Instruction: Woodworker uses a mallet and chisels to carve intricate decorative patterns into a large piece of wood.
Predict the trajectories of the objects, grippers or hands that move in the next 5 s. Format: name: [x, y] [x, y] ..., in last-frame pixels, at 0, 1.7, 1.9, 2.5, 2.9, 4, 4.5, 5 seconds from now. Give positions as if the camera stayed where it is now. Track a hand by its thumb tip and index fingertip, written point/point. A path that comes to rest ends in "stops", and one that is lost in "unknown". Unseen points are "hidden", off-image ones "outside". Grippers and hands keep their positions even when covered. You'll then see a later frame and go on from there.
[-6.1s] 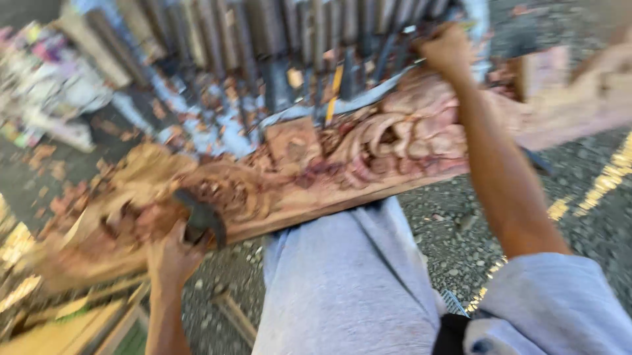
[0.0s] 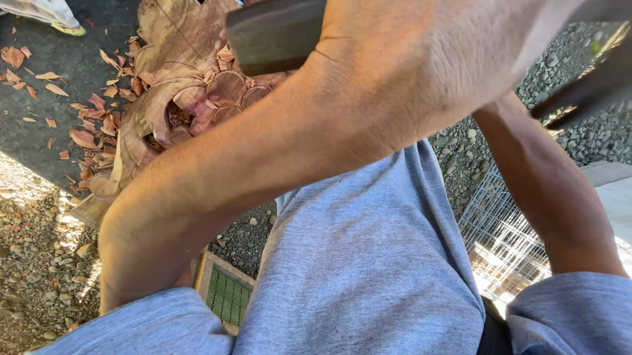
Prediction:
claw hammer: [415, 20] hidden [413, 37] [242, 208] [231, 235] [209, 211] [207, 205] [205, 207]
long dark-handled carving chisel: hidden hidden hidden [455, 48] [306, 155] [331, 174] [324, 181] [336, 215]
right hand: [424, 57]/[436, 25] [418, 52]/[427, 30] [409, 51]/[415, 39] [448, 56]/[436, 51] [319, 164]/[300, 148] [321, 184]/[321, 124] [317, 190]/[309, 160] [338, 219]/[323, 197]

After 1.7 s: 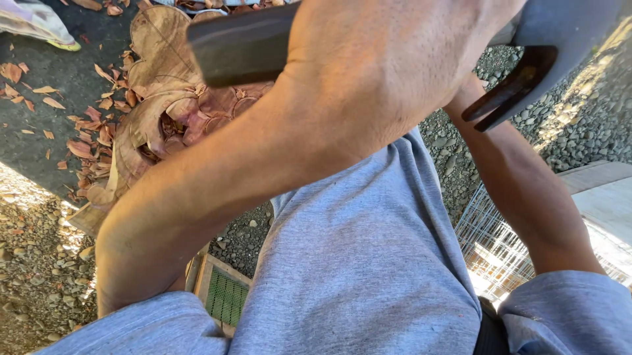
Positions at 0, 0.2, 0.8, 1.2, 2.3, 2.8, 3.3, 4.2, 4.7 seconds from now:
claw hammer: hidden hidden [231, 219] [219, 246] [189, 209] [183, 206] [179, 206] [165, 214] [167, 221]
long dark-handled carving chisel: hidden hidden [456, 48] [302, 161] [330, 178] [324, 184] [335, 217] [315, 180] [328, 184]
right hand: [416, 47]/[425, 23] [406, 48]/[413, 34] [446, 61]/[433, 57] [312, 176]/[292, 158] [316, 187]/[314, 127] [313, 193]/[303, 163] [335, 221]/[319, 200] [308, 192]/[296, 146] [320, 206]/[304, 182]

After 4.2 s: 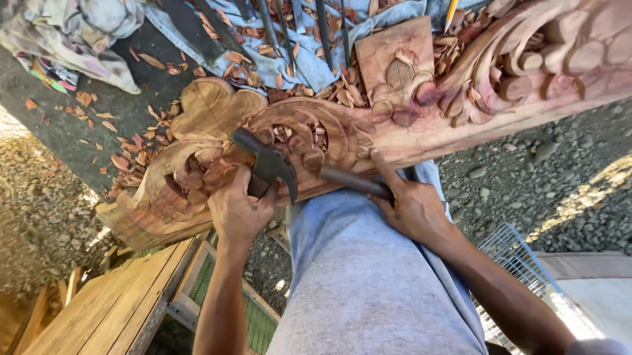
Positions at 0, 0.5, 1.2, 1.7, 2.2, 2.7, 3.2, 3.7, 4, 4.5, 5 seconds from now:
claw hammer: [265, 170] [268, 165] [209, 162] stops
long dark-handled carving chisel: [375, 187] [388, 196] [521, 151] [245, 211] outside outside outside outside outside outside hidden
narrow flat chisel with dark wooden handle: hidden hidden hidden outside outside outside outside outside outside hidden [370, 229]
left hand: [276, 182]/[256, 180] [279, 180]/[254, 176] [432, 217]/[417, 182] [254, 281]/[279, 208] outside [200, 119]/[182, 114] [427, 58]/[422, 31] outside outside outside [355, 225]/[341, 224]
right hand: [376, 197]/[386, 148] [387, 214]/[379, 186] [529, 180]/[524, 154] [470, 188]/[464, 197] [561, 122]/[547, 134] [520, 99]/[610, 22] [498, 101]/[584, 43] [508, 100]/[597, 45] [507, 103]/[592, 43] [532, 86]/[615, 27] [396, 240]/[378, 207]

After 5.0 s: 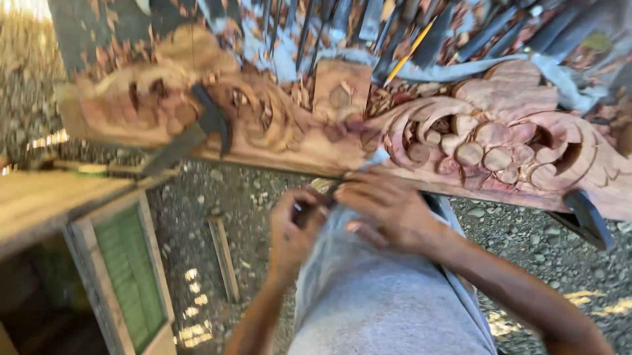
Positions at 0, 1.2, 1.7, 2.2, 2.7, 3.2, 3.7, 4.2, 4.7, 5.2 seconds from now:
narrow flat chisel with dark wooden handle: [336, 189] [351, 186] [350, 183] [350, 186] [350, 191] [349, 182] [348, 178] [349, 192] [351, 193] [355, 196]
left hand: [323, 210]/[312, 207] [354, 214]/[353, 215] [357, 208]/[357, 207] [356, 208]/[356, 210] [353, 233]/[349, 237] [352, 228]/[349, 239] [353, 228]/[352, 243] [358, 214]/[356, 215] stops
right hand: [351, 221]/[346, 190] [333, 204]/[328, 196] [331, 192]/[339, 195] [331, 197]/[343, 198] [332, 198]/[346, 199] [333, 197]/[339, 196] [334, 191]/[340, 194] [334, 208]/[343, 203] [334, 204]/[346, 202] [337, 200]/[345, 196]

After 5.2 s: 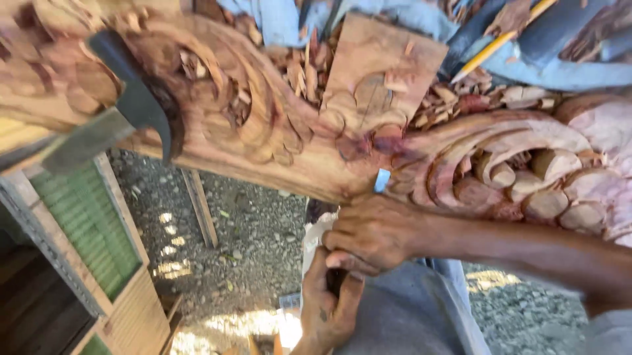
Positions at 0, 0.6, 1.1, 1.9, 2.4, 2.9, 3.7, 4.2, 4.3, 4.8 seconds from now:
narrow flat chisel with dark wooden handle: [355, 235] [357, 232] [358, 222] [362, 228] [365, 222] [367, 231] [360, 226] [362, 223] stops
left hand: [356, 268]/[351, 261] [353, 266]/[345, 260] [358, 263]/[355, 250] [366, 265]/[362, 257] [362, 269]/[358, 256] [375, 290]/[354, 297] [363, 267]/[357, 247] [367, 261]/[365, 248] [366, 260]/[364, 248] [377, 255]/[371, 243]
right hand: [330, 260]/[342, 241] [330, 254]/[344, 240] [334, 247]/[345, 234] [338, 252]/[355, 239] [334, 238]/[350, 232] [339, 230]/[350, 223] [338, 252]/[332, 237] [337, 245]/[344, 236] [338, 244]/[346, 235] [345, 234]/[352, 228]

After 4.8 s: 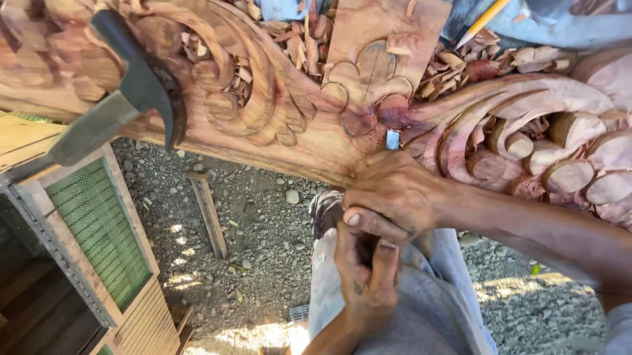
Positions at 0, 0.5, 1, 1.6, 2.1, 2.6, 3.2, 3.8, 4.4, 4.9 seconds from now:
narrow flat chisel with dark wooden handle: [376, 200] [363, 219] [355, 214] [355, 214] [358, 212] [360, 220] [358, 207] [357, 205] [361, 201] [358, 208]
left hand: [388, 235]/[382, 223] [365, 256]/[363, 235] [356, 246]/[361, 243] [356, 250]/[357, 240] [361, 250]/[361, 243] [341, 278]/[333, 269] [354, 258]/[343, 254] [358, 248]/[351, 229] [363, 236]/[359, 231] [359, 254]/[355, 232]
right hand: [353, 211]/[361, 208] [343, 264]/[342, 226] [330, 233]/[340, 224] [327, 237]/[342, 226] [328, 236]/[348, 226] [326, 221]/[347, 213] [336, 226]/[343, 216] [329, 231]/[339, 218] [331, 219]/[343, 210] [341, 242]/[345, 219]

